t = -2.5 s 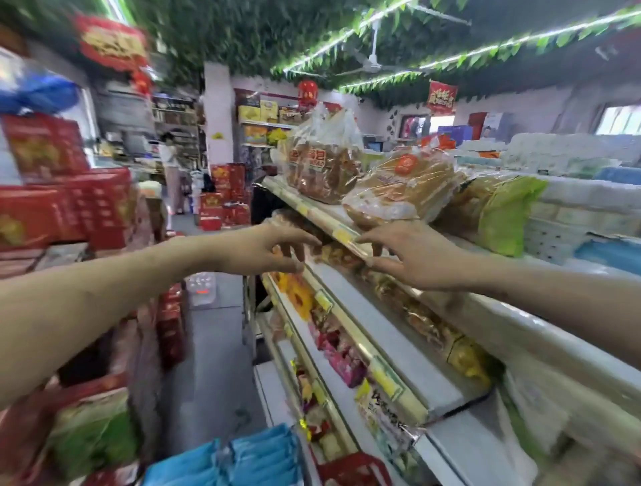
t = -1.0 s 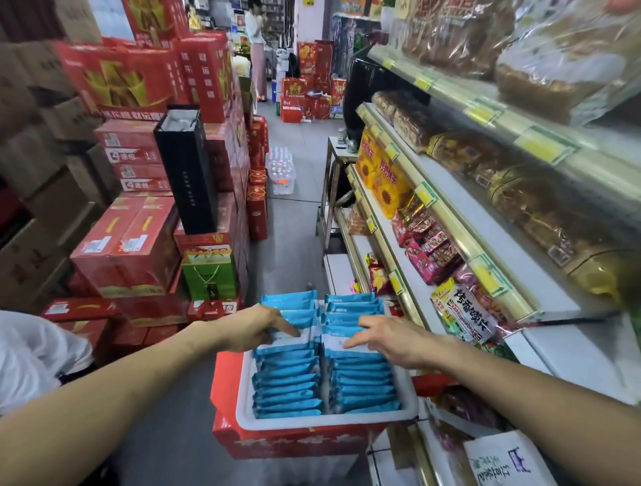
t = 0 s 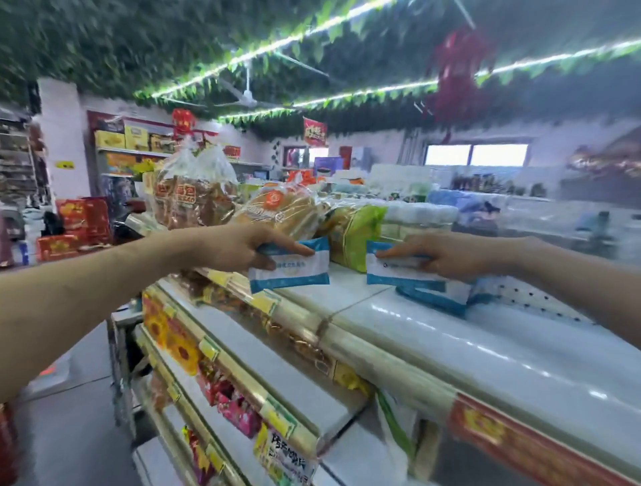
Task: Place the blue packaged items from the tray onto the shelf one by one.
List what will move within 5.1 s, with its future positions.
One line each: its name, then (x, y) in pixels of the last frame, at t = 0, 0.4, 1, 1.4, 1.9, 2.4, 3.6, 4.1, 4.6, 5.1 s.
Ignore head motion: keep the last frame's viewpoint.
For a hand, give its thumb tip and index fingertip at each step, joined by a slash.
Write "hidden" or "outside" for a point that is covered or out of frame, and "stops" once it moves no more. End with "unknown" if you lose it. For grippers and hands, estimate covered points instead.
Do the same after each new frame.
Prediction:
blue and white wipes packet: (289, 266) (321, 252) (381, 275) (431, 294) (430, 296) hidden hidden hidden hidden hidden
blue and white wipes packet: (405, 267) (430, 285) (438, 289) hidden hidden hidden hidden hidden hidden hidden
blue and white wipes packet: hidden hidden hidden hidden hidden hidden outside outside (129, 319) (298, 268)
blue and white wipes packet: hidden hidden hidden hidden hidden hidden outside outside (231, 305) (407, 287)
left hand: (276, 262)/(312, 252) (309, 249)/(341, 239) (371, 269)/(410, 264) (415, 285)/(456, 286) (407, 283)/(446, 286) (186, 304)/(210, 274) outside outside (97, 323)/(150, 303) (279, 268)/(313, 257)
right hand: (421, 268)/(376, 256) (441, 287)/(411, 266) (471, 267)/(448, 241) (560, 256)/(528, 244) (513, 254)/(485, 243) (281, 278)/(270, 269) outside outside (249, 310)/(203, 301) (418, 299)/(382, 276)

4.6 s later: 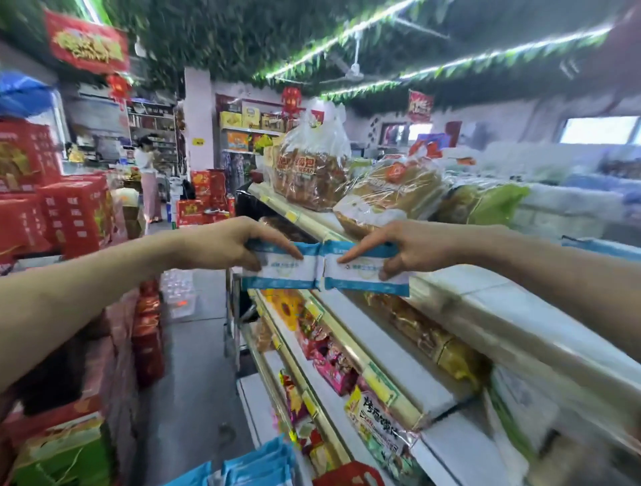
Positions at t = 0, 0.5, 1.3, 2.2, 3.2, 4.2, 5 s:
blue and white wipes packet: (281, 266) (430, 242) (517, 262) (580, 295) hidden hidden hidden
blue and white wipes packet: (366, 268) (562, 279) (602, 295) hidden hidden hidden hidden
blue and white wipes packet: hidden hidden hidden hidden outside outside (334, 232)
blue and white wipes packet: hidden hidden hidden hidden outside outside (425, 249)
left hand: (258, 265)/(298, 255) (409, 240)/(450, 231) (497, 262)/(552, 257) (554, 290)/(604, 281) (179, 440)/(195, 410) outside (323, 239)/(344, 232)
right hand: (381, 274)/(342, 260) (576, 295)/(528, 262) (640, 278)/(612, 240) outside (257, 429)/(244, 415) outside (438, 259)/(415, 243)

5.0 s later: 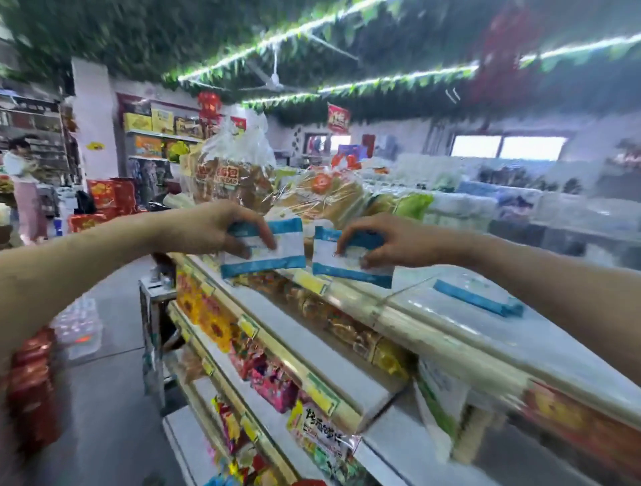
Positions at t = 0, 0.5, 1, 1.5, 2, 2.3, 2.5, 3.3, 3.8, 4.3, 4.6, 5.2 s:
blue and white wipes packet: (262, 248) (347, 233) (402, 214) (589, 231) (608, 282) (609, 284) (612, 281) hidden hidden hidden hidden hidden
blue and white wipes packet: (353, 258) (477, 286) (473, 287) stops
blue and white wipes packet: hidden hidden hidden hidden hidden hidden hidden outside outside outside outside (278, 252)
blue and white wipes packet: hidden hidden hidden hidden hidden hidden hidden outside outside outside outside (360, 255)
left hand: (252, 255)/(273, 246) (335, 240)/(356, 232) (383, 213)/(408, 211) (565, 234)/(600, 230) (581, 278)/(606, 283) (578, 281)/(596, 284) (572, 270)/(592, 275) (145, 372)/(164, 350) outside outside outside (256, 255)/(282, 250)
right hand: (365, 266)/(344, 253) (480, 291)/(462, 274) (514, 286)/(493, 262) outside outside outside outside/(629, 321) (221, 351)/(209, 356) outside outside outside (377, 262)/(346, 244)

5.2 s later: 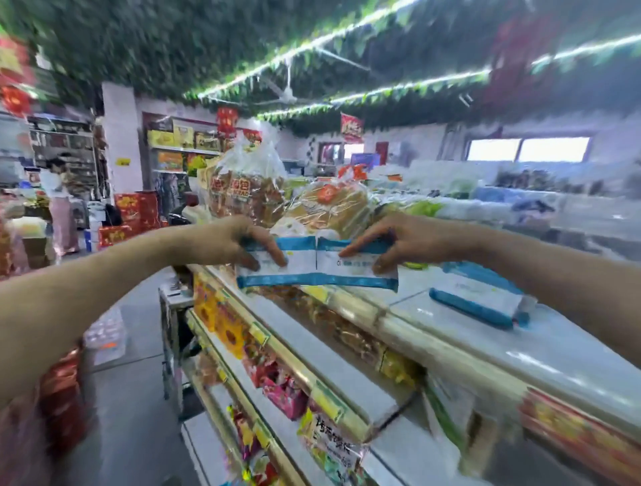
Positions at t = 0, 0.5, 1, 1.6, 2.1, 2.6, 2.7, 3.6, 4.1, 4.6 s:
blue and white wipes packet: (277, 263) (458, 235) (512, 226) (625, 292) (626, 294) hidden hidden hidden hidden hidden
blue and white wipes packet: (357, 265) (602, 267) (614, 296) hidden hidden hidden hidden hidden hidden hidden
left hand: (258, 266)/(282, 260) (434, 237)/(465, 235) (480, 232)/(511, 227) (589, 284)/(616, 295) (569, 273)/(596, 280) (355, 242)/(371, 236) (307, 258)/(324, 250) outside outside outside
right hand: (374, 272)/(343, 254) (627, 281)/(592, 256) (632, 307)/(597, 287) outside outside (421, 242)/(403, 235) (373, 251)/(357, 247) outside outside outside

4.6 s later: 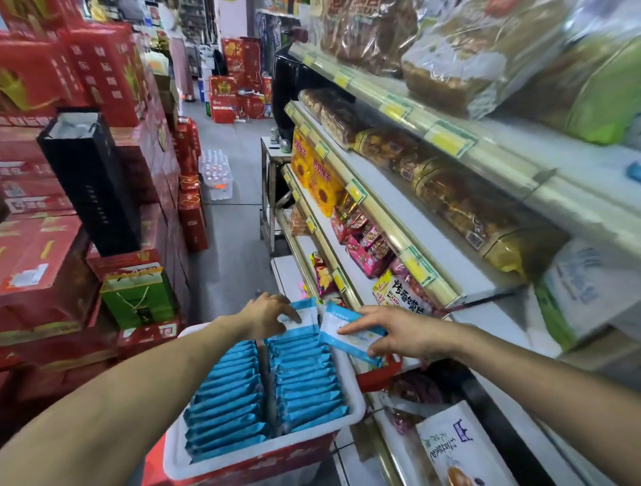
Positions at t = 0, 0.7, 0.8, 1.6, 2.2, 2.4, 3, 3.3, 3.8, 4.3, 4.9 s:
blue and white wipes packet: (353, 334) (366, 329) (371, 299) outside outside outside hidden hidden hidden hidden hidden
blue and white wipes packet: (293, 319) (291, 327) (295, 299) (636, 64) outside outside outside outside outside hidden hidden
left hand: (279, 330)/(298, 324) (280, 334)/(304, 320) (284, 310)/(310, 297) (594, 86)/outside outside outside outside outside outside (346, 172)/(355, 161) (219, 394)/(230, 393)
right hand: (369, 353)/(338, 330) (381, 338)/(354, 315) (387, 313)/(359, 291) outside outside outside outside outside outside (396, 167)/(385, 150) (321, 395)/(308, 396)

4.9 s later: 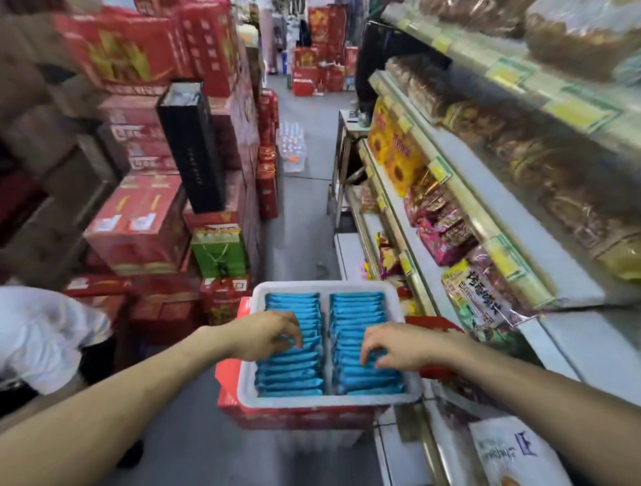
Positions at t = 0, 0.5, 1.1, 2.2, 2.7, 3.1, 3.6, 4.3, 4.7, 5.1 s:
blue and white wipes packet: (290, 392) (290, 392) (290, 392) (290, 387) (296, 343) (305, 294) (501, 41) outside hidden outside
blue and white wipes packet: (373, 391) (373, 391) (373, 391) (362, 380) (356, 321) (378, 290) outside hidden outside hidden
left hand: (286, 345)/(295, 347) (282, 348)/(297, 348) (281, 371)/(295, 363) (269, 376)/(294, 381) (281, 342)/(298, 338) (298, 300)/(328, 292) (512, 41)/(558, 25) unknown
right hand: (379, 368)/(366, 366) (383, 363)/(368, 369) (377, 369)/(364, 367) (384, 364)/(368, 373) (371, 334)/(355, 329) (393, 305)/(364, 287) outside unknown

